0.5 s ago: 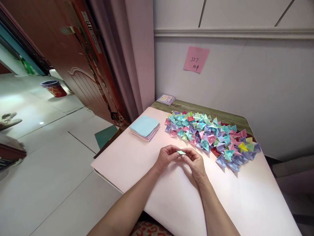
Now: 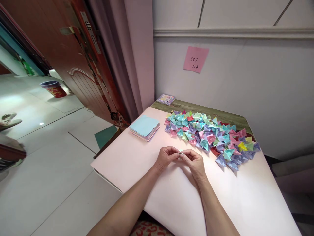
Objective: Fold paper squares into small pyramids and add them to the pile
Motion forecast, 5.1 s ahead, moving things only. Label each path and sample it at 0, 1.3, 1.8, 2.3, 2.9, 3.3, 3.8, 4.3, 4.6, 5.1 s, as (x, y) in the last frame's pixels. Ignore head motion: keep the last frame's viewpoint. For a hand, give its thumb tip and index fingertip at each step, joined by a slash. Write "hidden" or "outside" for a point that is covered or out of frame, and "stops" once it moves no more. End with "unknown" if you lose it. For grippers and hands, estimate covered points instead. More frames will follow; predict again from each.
light green folded paper pyramid: (181, 154) (179, 153) (177, 153) (178, 156) (180, 154) (180, 153) (180, 153) (179, 139) (179, 139) (180, 142)
left hand: (181, 155)/(180, 154) (177, 151)/(176, 150) (177, 151)/(177, 149) (178, 154)/(177, 154) (179, 153)/(177, 150) (181, 156)/(179, 157) (181, 154)/(178, 158) (171, 149)/(173, 144) (176, 149)/(176, 142) (178, 145)/(179, 145)
right hand: (181, 156)/(181, 154) (180, 156)/(180, 153) (178, 158)/(177, 155) (179, 157)/(179, 157) (179, 158)/(177, 153) (182, 154)/(180, 154) (182, 153)/(181, 153) (194, 150)/(193, 147) (188, 150)/(187, 150) (189, 149)/(188, 149)

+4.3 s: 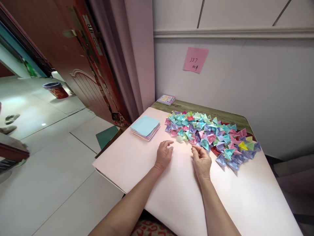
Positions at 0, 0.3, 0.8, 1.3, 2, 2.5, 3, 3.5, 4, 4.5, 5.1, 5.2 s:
light green folded paper pyramid: (180, 139) (180, 139) (180, 141) (180, 155) stops
left hand: (172, 148)/(174, 144) (177, 149)/(177, 142) (179, 144)/(179, 145) (172, 151)/(175, 149) (172, 152)/(175, 153) (172, 157)/(176, 156) (174, 157)/(175, 157) (173, 153)/(175, 149) (174, 153)/(179, 153) (177, 159)/(178, 154) (176, 157)/(176, 155) (175, 155)/(176, 155)
right hand: (194, 149)/(193, 146) (188, 149)/(187, 150) (190, 149)/(188, 149) (188, 151)/(187, 150) (181, 153)/(180, 154) (183, 154)/(182, 156) (186, 157)/(183, 155) (186, 157)/(182, 155) (185, 158)/(180, 159) (181, 160)/(180, 160) (182, 157)/(180, 159) (182, 158)/(180, 159)

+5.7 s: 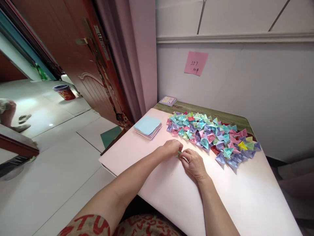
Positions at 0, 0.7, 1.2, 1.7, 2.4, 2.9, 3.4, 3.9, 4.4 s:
light blue paper square: (148, 125) (148, 125) (148, 125) (148, 125) (148, 125) (148, 125) (147, 124) (171, 152) (174, 157)
left hand: (178, 156)/(180, 153) (177, 153)/(175, 152) (176, 153)/(175, 155) (176, 153)/(176, 155) (159, 148)/(162, 145) (151, 132)/(150, 128) (146, 128)/(148, 130) (163, 161)/(167, 164) (161, 155)/(166, 155)
right hand: (181, 157)/(180, 157) (177, 156)/(178, 159) (180, 156)/(177, 158) (180, 155)/(178, 158) (224, 119)/(227, 117) (189, 157)/(189, 157) (190, 158)/(189, 158) (187, 162)/(180, 150) (191, 165)/(181, 154)

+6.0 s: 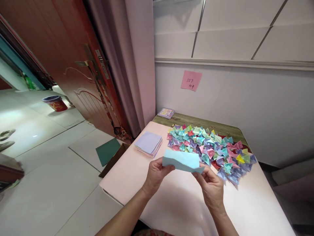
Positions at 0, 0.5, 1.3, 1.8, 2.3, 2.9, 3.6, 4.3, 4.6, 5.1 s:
light blue paper square: (182, 161) (181, 161) (172, 158) (174, 160) (175, 155) (173, 155) (178, 166) (182, 167) (183, 174) (174, 160)
left hand: (175, 166)/(173, 166) (174, 160)/(168, 151) (171, 159)/(172, 161) (176, 162)/(177, 163) (176, 160)/(179, 163) (174, 160)/(172, 162) (177, 167)/(174, 169) (179, 166)/(180, 157) (181, 167)/(179, 170) (171, 159)/(171, 158)
right hand: (194, 173)/(196, 172) (190, 165)/(188, 161) (188, 166)/(189, 155) (188, 170)/(186, 168) (186, 164)/(189, 169) (179, 165)/(178, 168) (187, 161)/(189, 149) (188, 166)/(187, 159) (187, 163)/(188, 167) (187, 156)/(182, 156)

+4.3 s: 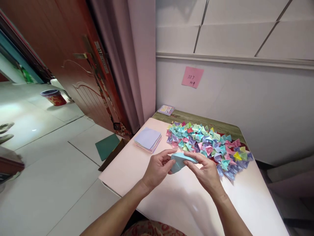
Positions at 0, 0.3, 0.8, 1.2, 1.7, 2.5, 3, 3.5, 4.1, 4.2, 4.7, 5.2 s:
light blue paper square: (180, 161) (181, 168) (172, 155) (173, 158) (174, 160) (177, 169) (175, 167) (180, 167) stops
left hand: (177, 161)/(178, 152) (179, 162)/(177, 165) (169, 154)/(170, 154) (171, 155)/(174, 155) (169, 155)/(169, 159) (175, 152)/(176, 160) (178, 156)/(177, 154) (174, 168)/(180, 165) (180, 176)/(181, 168) (180, 176)/(181, 168) (179, 169)/(180, 168) (181, 171)/(180, 168)
right hand: (186, 161)/(185, 155) (185, 158)/(186, 162) (185, 151)/(180, 151) (176, 155)/(174, 152) (176, 159)/(178, 148) (184, 160)/(179, 159) (185, 159)/(183, 158) (184, 163)/(183, 164) (186, 171)/(184, 168) (186, 171)/(184, 169) (185, 171)/(184, 168) (185, 168)/(184, 168)

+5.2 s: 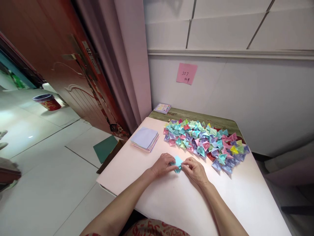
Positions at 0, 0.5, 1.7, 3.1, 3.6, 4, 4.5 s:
left hand: (178, 168)/(177, 166) (177, 167)/(176, 166) (175, 171)/(174, 165) (170, 161)/(169, 162) (171, 161)/(171, 160) (174, 161)/(176, 161) (173, 163)/(175, 158)
right hand: (182, 165)/(181, 166) (183, 165)/(182, 166) (176, 166)/(176, 165) (178, 163)/(177, 164) (179, 160)/(182, 159) (180, 160)/(183, 161) (181, 164)/(183, 164)

